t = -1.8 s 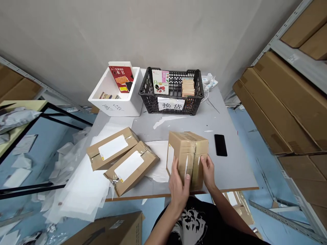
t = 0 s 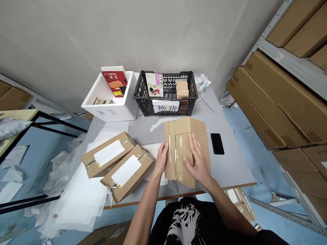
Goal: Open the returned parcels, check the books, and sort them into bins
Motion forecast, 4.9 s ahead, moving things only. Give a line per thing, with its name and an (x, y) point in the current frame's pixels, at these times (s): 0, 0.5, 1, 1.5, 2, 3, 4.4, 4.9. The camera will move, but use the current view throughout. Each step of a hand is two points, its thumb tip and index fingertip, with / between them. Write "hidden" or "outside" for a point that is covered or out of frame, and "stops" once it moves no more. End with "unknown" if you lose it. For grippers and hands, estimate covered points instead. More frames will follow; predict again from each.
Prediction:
taped cardboard parcel: (185, 150) (185, 168) (205, 159) (206, 159) (206, 158) (205, 159) (214, 157) (208, 163)
left hand: (169, 142)/(171, 138) (176, 167)/(171, 160) (197, 158)/(190, 151) (197, 158)/(191, 151) (197, 159)/(191, 151) (196, 159)/(191, 152) (177, 155)/(169, 147) (110, 186)/(112, 180)
right hand: (184, 156)/(191, 136) (192, 165)/(195, 152) (211, 155)/(213, 145) (218, 150)/(218, 146) (213, 145)/(222, 142) (219, 151)/(217, 148) (217, 152)/(213, 148) (145, 157)/(149, 151)

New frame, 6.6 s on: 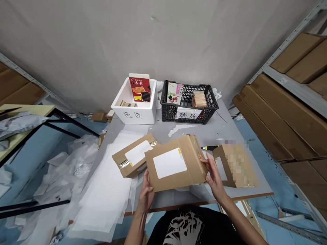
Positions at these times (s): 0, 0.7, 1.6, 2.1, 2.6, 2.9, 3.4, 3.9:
taped cardboard parcel with white labels: (176, 163) (186, 158) (185, 155) (211, 151) (203, 161) (189, 164) (204, 170) (225, 163)
left hand: (151, 185)/(149, 167) (159, 177)/(159, 175) (188, 170)/(193, 158) unknown
right hand: (206, 177)/(205, 156) (214, 160)/(207, 156) (208, 153)/(205, 155) (203, 147)/(198, 146) unknown

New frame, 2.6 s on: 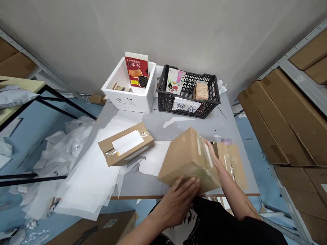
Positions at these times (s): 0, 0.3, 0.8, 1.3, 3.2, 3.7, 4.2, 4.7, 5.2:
taped cardboard parcel with white labels: (189, 161) (174, 162) (187, 170) (207, 165) (208, 168) stops
taped cardboard parcel with white labels: (126, 144) (126, 144) (126, 144) (126, 144) (153, 151) (153, 149) (154, 141) (150, 163) (151, 162)
left hand: (191, 205)/(201, 187) (171, 203)/(176, 189) (179, 174)/(175, 161) (202, 166)/(194, 156) (138, 153)/(141, 152) (146, 150)/(145, 140) (127, 162)/(135, 149) (126, 166)/(135, 164) (136, 182)/(131, 166)

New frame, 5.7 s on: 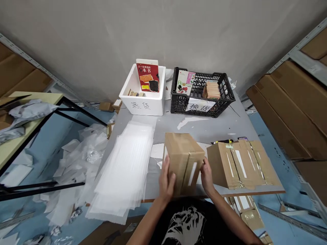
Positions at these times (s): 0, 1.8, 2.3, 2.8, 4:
taped cardboard parcel with white labels: (184, 163) (177, 162) (170, 165) (167, 173) (164, 171)
black and yellow utility knife: (223, 142) (225, 141) (219, 136) (185, 156) (171, 158)
left hand: (171, 173)/(167, 158) (185, 166)/(173, 153) (174, 181)/(164, 162) (169, 197)/(153, 174) (164, 197)/(148, 177)
right hand: (201, 163)/(195, 154) (233, 141)/(230, 141) (228, 141)/(222, 139) (195, 162)/(186, 152) (181, 162)/(168, 153)

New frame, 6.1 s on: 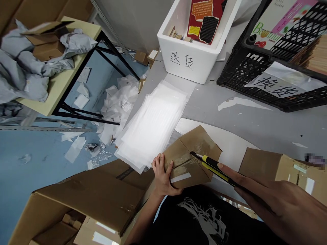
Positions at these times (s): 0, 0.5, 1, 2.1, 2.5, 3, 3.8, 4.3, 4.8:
taped cardboard parcel with white labels: (190, 159) (191, 157) (194, 158) (223, 154) (223, 153) (226, 154) stops
black and yellow utility knife: (221, 171) hidden hidden (246, 142) (232, 139) (233, 142) (233, 150) (239, 184) (238, 201)
left hand: (184, 185)/(172, 161) (183, 182)/(174, 160) (187, 183)/(181, 161) (221, 154)/(216, 140) (217, 151)/(218, 138) (217, 152)/(218, 138) (219, 150)/(215, 136) stops

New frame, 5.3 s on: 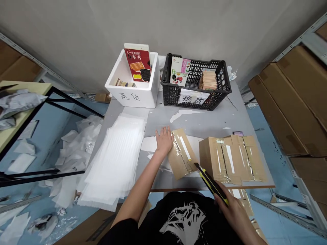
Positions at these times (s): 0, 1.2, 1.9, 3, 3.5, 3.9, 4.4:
taped cardboard parcel with white labels: (181, 153) (158, 140) (158, 132) (156, 135) stops
black and yellow utility knife: (211, 182) hidden (185, 126) (166, 129) (166, 131) (167, 133) (167, 135)
left hand: (172, 135)/(168, 127) (173, 153)/(170, 128) (167, 144)/(158, 124) (161, 149)/(152, 130) stops

